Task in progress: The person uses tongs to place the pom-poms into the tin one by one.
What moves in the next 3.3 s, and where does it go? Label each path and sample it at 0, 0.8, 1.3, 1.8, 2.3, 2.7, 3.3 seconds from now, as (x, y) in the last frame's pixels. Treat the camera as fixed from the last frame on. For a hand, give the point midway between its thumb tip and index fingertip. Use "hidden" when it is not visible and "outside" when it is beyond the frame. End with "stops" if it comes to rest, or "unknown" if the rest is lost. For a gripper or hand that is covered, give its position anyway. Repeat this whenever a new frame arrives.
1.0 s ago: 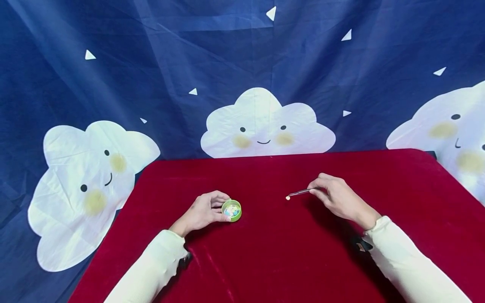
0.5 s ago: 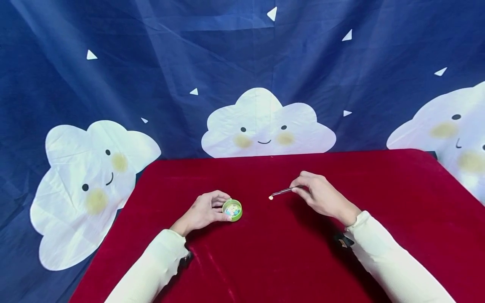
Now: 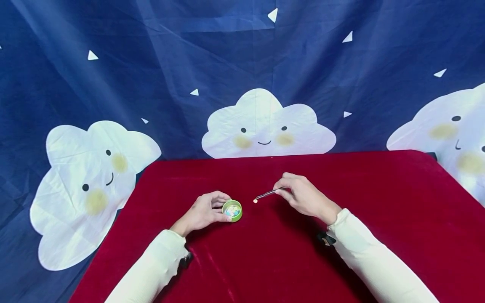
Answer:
metal tweezers: (268, 194) (246, 200) (249, 202) (261, 200) (285, 198) (303, 196) hidden
small pale yellow pom-pom: (255, 201) (232, 207) hidden hidden hidden hidden hidden
right hand: (273, 194) (250, 200) (255, 203) (266, 202) (291, 200) (311, 200) unknown

